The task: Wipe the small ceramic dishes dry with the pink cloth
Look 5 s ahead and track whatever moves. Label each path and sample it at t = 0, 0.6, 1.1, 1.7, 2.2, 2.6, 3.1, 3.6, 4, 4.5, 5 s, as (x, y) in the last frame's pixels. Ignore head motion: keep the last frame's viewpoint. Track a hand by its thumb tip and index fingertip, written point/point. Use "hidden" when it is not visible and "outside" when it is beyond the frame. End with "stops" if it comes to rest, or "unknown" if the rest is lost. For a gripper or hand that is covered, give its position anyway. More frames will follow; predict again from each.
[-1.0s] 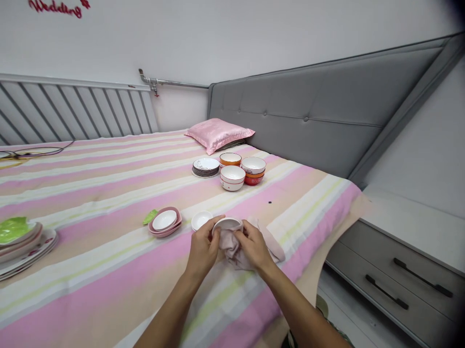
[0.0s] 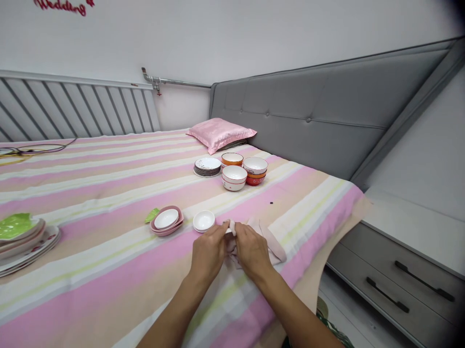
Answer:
left hand: (221, 235)/(231, 221) (221, 227)/(221, 216) (223, 233)/(229, 225) (222, 232)/(231, 225) (227, 228)/(227, 220) (228, 230)/(230, 224) (218, 236)/(225, 234) (226, 231)/(229, 230) (230, 231)/(231, 235) (224, 237)/(228, 240) (231, 228)/(232, 228)

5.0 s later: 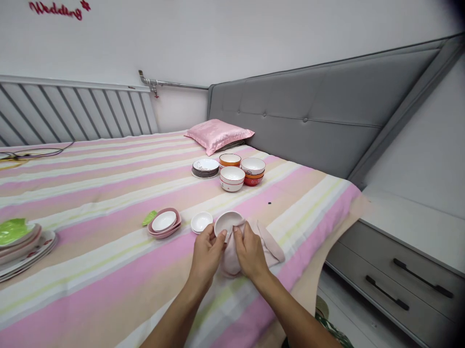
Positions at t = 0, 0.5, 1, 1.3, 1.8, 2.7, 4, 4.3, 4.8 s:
small white ceramic dish: (228, 223) (228, 230) (222, 225) (205, 218) (200, 221) stops
small white ceramic dish: (163, 220) (163, 220) (163, 220) (163, 220) (163, 220) (163, 220) (172, 216) (211, 222) (223, 230)
left hand: (228, 230)/(229, 229) (227, 234)/(229, 241) (226, 229)/(224, 233) (210, 222)/(205, 221) (198, 223)/(194, 222) (194, 222)/(188, 224) (165, 214)/(170, 215) (200, 216)/(201, 219) (211, 221)/(213, 223)
right hand: (238, 227)/(235, 231) (243, 227)/(240, 229) (235, 230)/(236, 231) (230, 234)/(228, 240) (235, 229)/(236, 238) (235, 231)/(234, 239) (235, 230)/(234, 238) (237, 230)/(235, 232) (245, 222)/(238, 218)

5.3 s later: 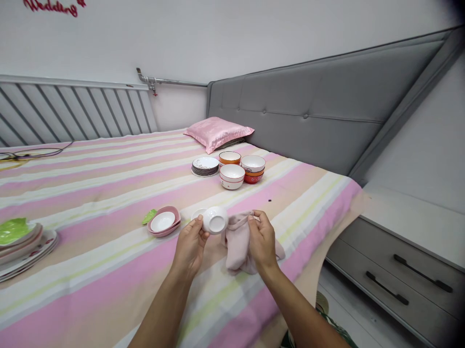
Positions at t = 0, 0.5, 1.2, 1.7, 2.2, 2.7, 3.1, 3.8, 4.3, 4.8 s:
small white ceramic dish: (215, 220) (226, 224) (217, 225) (218, 218) (222, 219) (223, 218) (221, 217) (223, 214) (222, 219) (224, 220)
pink cloth: (244, 243) (246, 247) (259, 245) (261, 242) stops
left hand: (205, 215)/(207, 219) (217, 220)/(223, 223) (219, 221)/(224, 223) (204, 219)/(207, 216) (210, 220)/(220, 213) (219, 224)/(221, 218) (218, 222)/(220, 213) (215, 225)/(223, 212) (220, 222)/(224, 217) (220, 223)/(223, 221)
right hand: (253, 218)/(247, 215) (243, 219)/(238, 212) (228, 237)/(214, 220) (226, 234)/(232, 208) (228, 233)/(235, 206) (231, 231)/(237, 205) (232, 230)/(228, 208) (224, 240)/(211, 222) (233, 231)/(225, 213) (230, 233)/(221, 216)

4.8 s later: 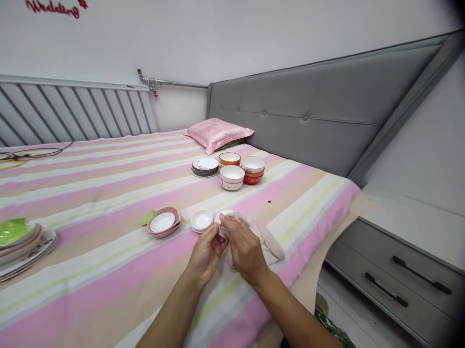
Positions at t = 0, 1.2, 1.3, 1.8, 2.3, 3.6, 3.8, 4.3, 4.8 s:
small white ceramic dish: (224, 221) (223, 222) (222, 221) (230, 223) (232, 232) (225, 239) (225, 238) (224, 225) (222, 221)
pink cloth: (262, 244) (263, 245) (263, 244) (249, 246) (252, 252) (261, 245) stops
left hand: (219, 224)/(223, 222) (216, 222)/(222, 216) (214, 221)/(220, 215) (228, 228)/(236, 227) (236, 236)/(240, 242) (227, 230)/(236, 236) (227, 230)/(234, 237) (215, 222)/(223, 215) (212, 220)/(222, 212)
right hand: (229, 234)/(221, 217) (235, 231)/(231, 211) (236, 229)/(232, 210) (255, 218)/(258, 210) (241, 225)/(237, 217) (227, 239)/(218, 223) (224, 241)/(216, 224) (222, 241)/(233, 208) (221, 240)/(236, 210)

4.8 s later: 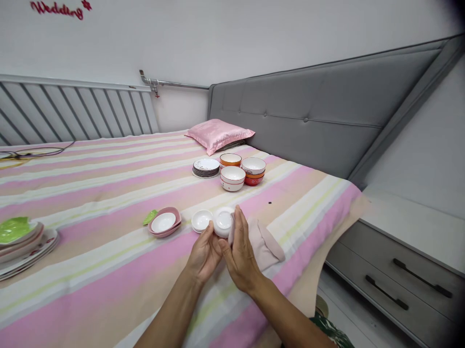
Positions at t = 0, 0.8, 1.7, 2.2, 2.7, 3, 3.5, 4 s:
small white ceramic dish: (223, 221) (218, 244) (219, 235) (214, 253) (223, 231) (221, 241) (222, 241) (222, 237)
pink cloth: (261, 244) (259, 245) (259, 244) (257, 245) (261, 245) (261, 245) (254, 246) (249, 249)
left hand: (213, 221)/(223, 212) (214, 225)/(219, 226) (225, 235)/(227, 224) (219, 251)/(226, 238) (231, 234)/(233, 224) (223, 240)/(227, 227) (221, 241)/(223, 232) (222, 236)/(224, 222)
right hand: (223, 240)/(238, 211) (209, 265)/(217, 223) (224, 253)/(222, 220) (211, 267)/(208, 233) (222, 244)/(231, 216) (216, 253)/(222, 222) (241, 226)/(234, 211) (234, 225)/(231, 221)

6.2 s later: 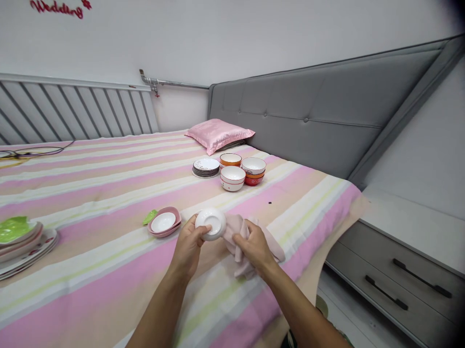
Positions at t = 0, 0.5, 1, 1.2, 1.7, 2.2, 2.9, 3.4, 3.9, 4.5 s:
small white ceramic dish: (210, 224) (193, 216) (208, 221) (208, 223) (221, 231) (223, 238) (219, 237) (221, 252) (229, 223) (225, 226)
pink cloth: (245, 245) (242, 230) (246, 230) (250, 230) (257, 233) (249, 241) (246, 244) (247, 247) (245, 244) (245, 248)
left hand: (211, 224)/(211, 218) (194, 216)/(191, 210) (209, 222)/(209, 215) (209, 221)/(209, 214) (221, 234)/(222, 222) (226, 241)/(228, 228) (219, 240)/(220, 227) (220, 257)/(230, 233) (225, 232)/(223, 222) (218, 229)/(219, 211)
right hand: (234, 234)/(236, 233) (258, 217)/(253, 218) (263, 209)/(256, 210) (272, 206)/(266, 205) (254, 212)/(255, 225) (242, 221)/(242, 233) (234, 238)/(230, 237) (232, 251)/(227, 250) (240, 227)/(236, 221) (233, 235)/(230, 231)

